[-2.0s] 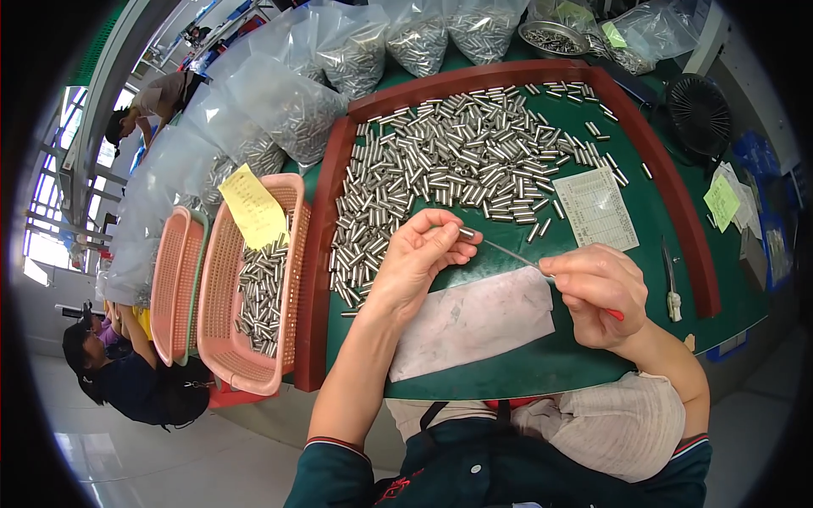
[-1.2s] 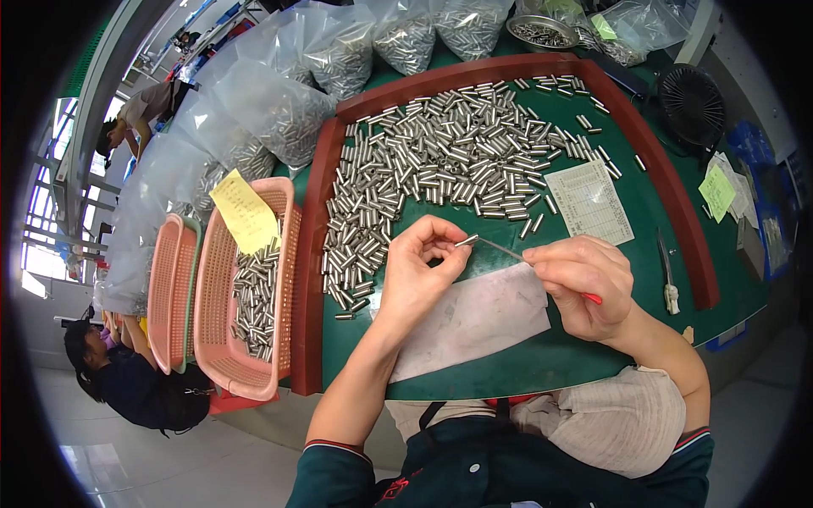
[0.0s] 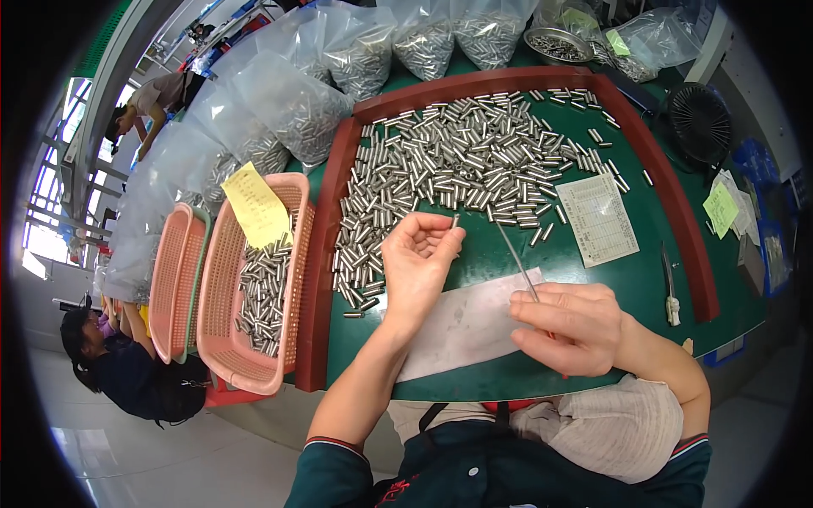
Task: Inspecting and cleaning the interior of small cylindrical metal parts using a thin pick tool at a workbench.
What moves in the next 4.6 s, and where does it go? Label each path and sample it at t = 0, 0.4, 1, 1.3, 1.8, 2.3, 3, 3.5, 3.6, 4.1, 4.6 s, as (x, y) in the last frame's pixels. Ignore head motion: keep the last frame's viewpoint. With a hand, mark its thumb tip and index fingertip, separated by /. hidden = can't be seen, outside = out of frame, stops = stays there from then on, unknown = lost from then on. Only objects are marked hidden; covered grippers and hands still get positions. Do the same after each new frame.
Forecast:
thin pick tool with red handle: (532, 290) (531, 291) (529, 289) (524, 279) (526, 290) (517, 283) (536, 284) (544, 283) (541, 283) (557, 288) (558, 257)
small hollow steel cylinder: (455, 222) (475, 237) (491, 246) (461, 242) (455, 241) (451, 236) (438, 226) (475, 237) (477, 238) (492, 246) (456, 248)
left hand: (455, 231)/(447, 224) (476, 246)/(466, 240) (489, 256)/(481, 246) (459, 251)/(450, 241) (447, 252)/(448, 237) (448, 244)/(445, 234) (427, 226)/(429, 218) (464, 237)/(480, 237) (465, 239)/(480, 240) (481, 247)/(492, 251) (453, 250)/(456, 245)
right hand: (529, 328)/(519, 331) (527, 329)/(526, 321) (522, 322)/(524, 309) (516, 306)/(531, 285) (520, 313)/(537, 299) (522, 314)/(525, 298) (546, 320)/(542, 305) (547, 307)/(552, 303) (547, 307)/(551, 303) (545, 321)/(564, 298) (572, 266)/(564, 252)

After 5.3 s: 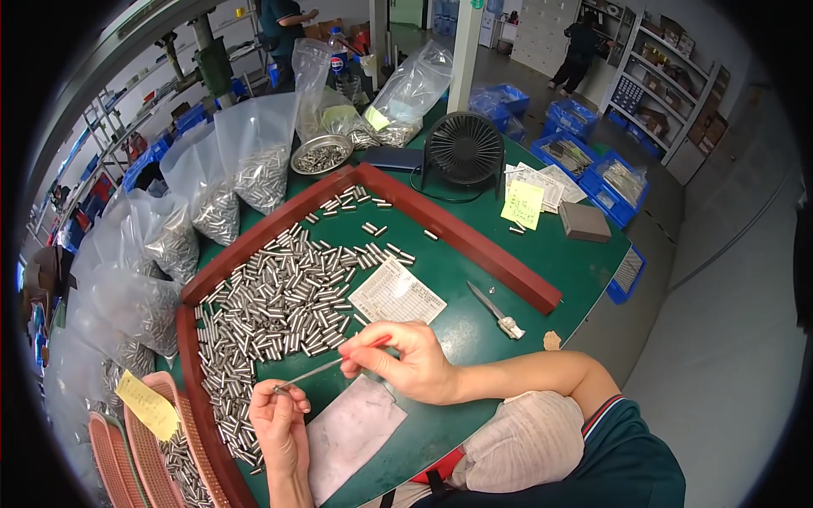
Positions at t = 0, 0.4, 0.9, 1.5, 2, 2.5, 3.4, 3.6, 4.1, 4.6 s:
thin pick tool with red handle: (338, 362) (343, 347) (346, 352) (339, 357) (332, 367) (334, 364) (375, 327) (352, 330) (349, 359) (355, 339)
small hollow steel cylinder: (280, 390) (296, 397) (288, 390) (285, 379) (285, 384) (282, 384) (307, 375) (292, 364) (293, 367) (260, 375)
left hand: (279, 392)/(277, 386) (303, 400)/(292, 394) (288, 394)/(285, 388) (282, 387)/(286, 377) (281, 388)/(284, 377) (275, 387)/(280, 379) (310, 386)/(308, 373) (293, 377)/(296, 365) (290, 377)/(298, 370) (256, 384)/(255, 366)
right hand: (352, 355)/(341, 352) (357, 312)/(353, 338) (371, 334)/(362, 338) (362, 350)/(350, 349) (352, 366)/(340, 362) (351, 362)/(338, 357) (396, 304)/(399, 326) (383, 323)/(378, 330) (383, 368)/(369, 350) (368, 340)/(356, 330)

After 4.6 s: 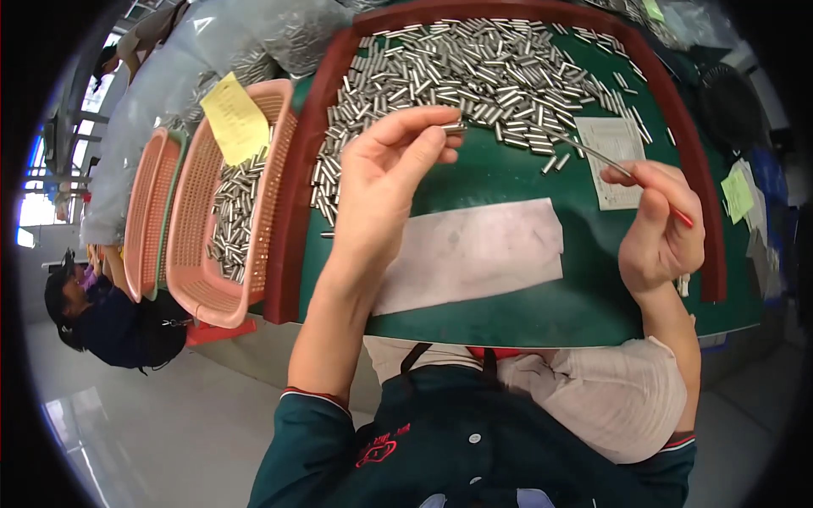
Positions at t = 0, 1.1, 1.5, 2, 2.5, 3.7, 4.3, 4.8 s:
thin pick tool with red handle: (625, 171) (612, 168) (612, 194) (570, 208) (560, 220) (582, 191) stops
small hollow steel cylinder: (452, 127) (494, 238) (487, 171) (483, 162) (488, 168) (401, 355) (412, 346) (408, 346)
left hand: (441, 133)/(451, 113) (485, 247)/(481, 235) (471, 171)/(470, 161) (468, 164)/(465, 158) (479, 176)/(473, 168) (387, 355)/(401, 353) (401, 348)/(409, 344) (399, 347)/(410, 347)
right hand: (638, 184)/(637, 163) (627, 170)/(624, 162) (625, 223)/(624, 196) (576, 254)/(579, 222) (551, 252)/(556, 224) (657, 259)/(632, 206) (654, 247)/(632, 198) (650, 245)/(627, 198)

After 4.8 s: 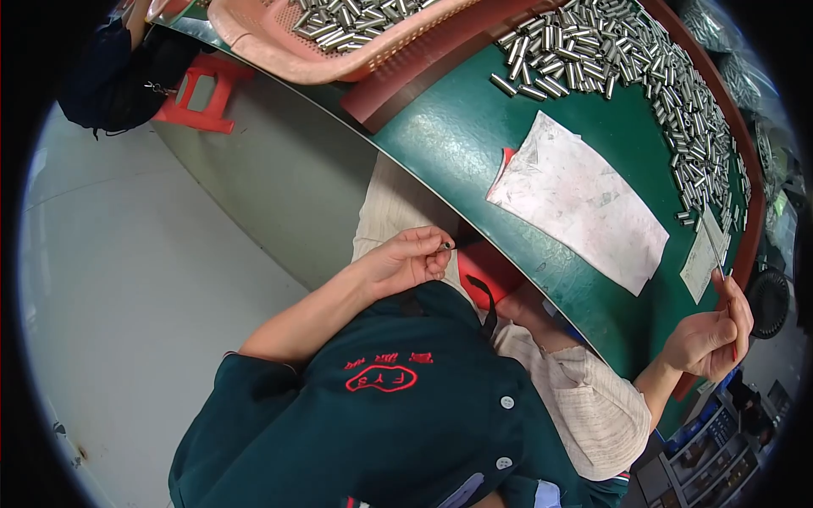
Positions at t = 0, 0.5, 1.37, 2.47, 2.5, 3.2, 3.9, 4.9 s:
thin pick tool with red handle: (720, 267) (741, 305) (734, 273) (716, 274) (722, 277) (730, 278) (739, 283) hidden
small hollow steel cylinder: (445, 246) (672, 194) (665, 170) stops
left hand: (434, 241)/(445, 249) (665, 191)/(666, 184) (665, 161)/(661, 161) (666, 145)/(658, 170) (667, 146)/(659, 171) (664, 142)/(655, 177) (665, 165)/(664, 165) (667, 150)/(660, 165)
right hand: (731, 340)/(737, 301) (751, 350)/(753, 313) (737, 310)/(733, 283) (689, 301)/(706, 297) (699, 311)/(712, 299) (719, 326)/(719, 298) (728, 318)/(732, 298) unknown

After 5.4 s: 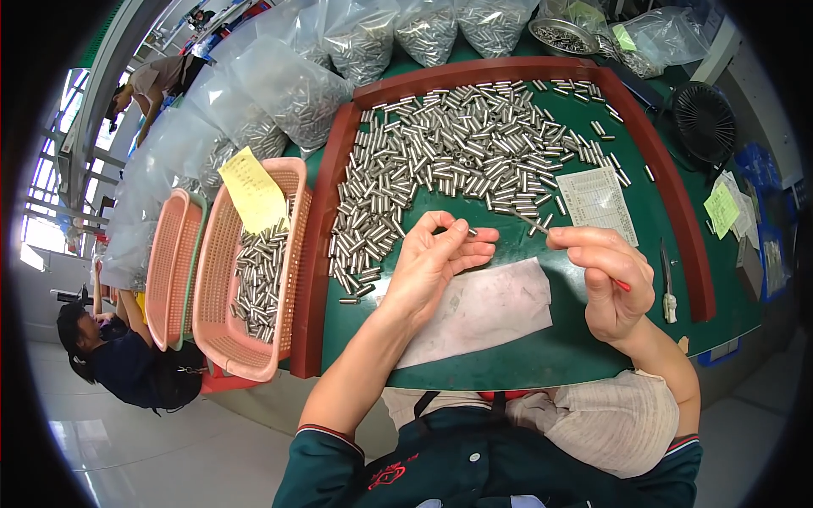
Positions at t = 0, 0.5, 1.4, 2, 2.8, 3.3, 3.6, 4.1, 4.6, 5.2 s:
thin pick tool with red handle: hidden hidden (566, 242) (566, 241) (585, 208) (572, 219) (567, 226) (577, 255) (523, 252) (536, 224)
small hollow steel cylinder: (470, 231) (493, 250) (254, 210) hidden hidden hidden hidden hidden hidden hidden
pile of small steel cylinders: (451, 146) (451, 146) (451, 146) (449, 148) (458, 145) (462, 162) (458, 164) stops
left hand: (461, 221)/(457, 227) (494, 257)/(481, 244) (267, 214)/(242, 195) (448, 215)/(468, 178) (510, 151)/(492, 123) (475, 219)/(474, 196) (467, 223)/(466, 212) (470, 220)/(472, 202) (449, 233)/(448, 229) (441, 222)/(443, 219)

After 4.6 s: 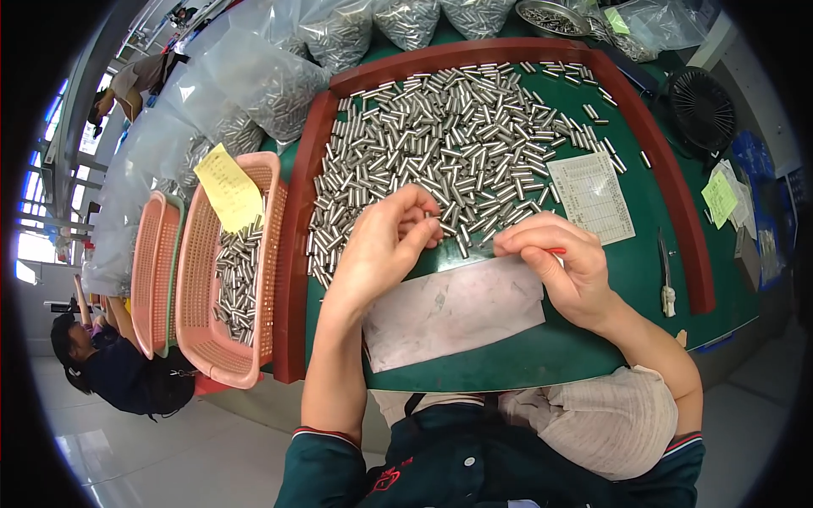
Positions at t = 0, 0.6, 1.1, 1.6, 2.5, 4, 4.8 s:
thin pick tool with red handle: (511, 246) (525, 215) (519, 203) (536, 226) (539, 247) (535, 247) (516, 260)
left hand: (430, 226)/(430, 222) (422, 214)/(424, 211) (406, 229)/(407, 227) (447, 210)/(449, 202) (441, 204)/(448, 191) (454, 219)/(459, 207) (453, 215)/(453, 202)
right hand: (516, 250)/(511, 247) (545, 211)/(526, 211) (533, 211)/(515, 203) (542, 228)/(540, 226) (548, 270)/(547, 259) (545, 264)/(545, 255) (521, 290)/(513, 279)

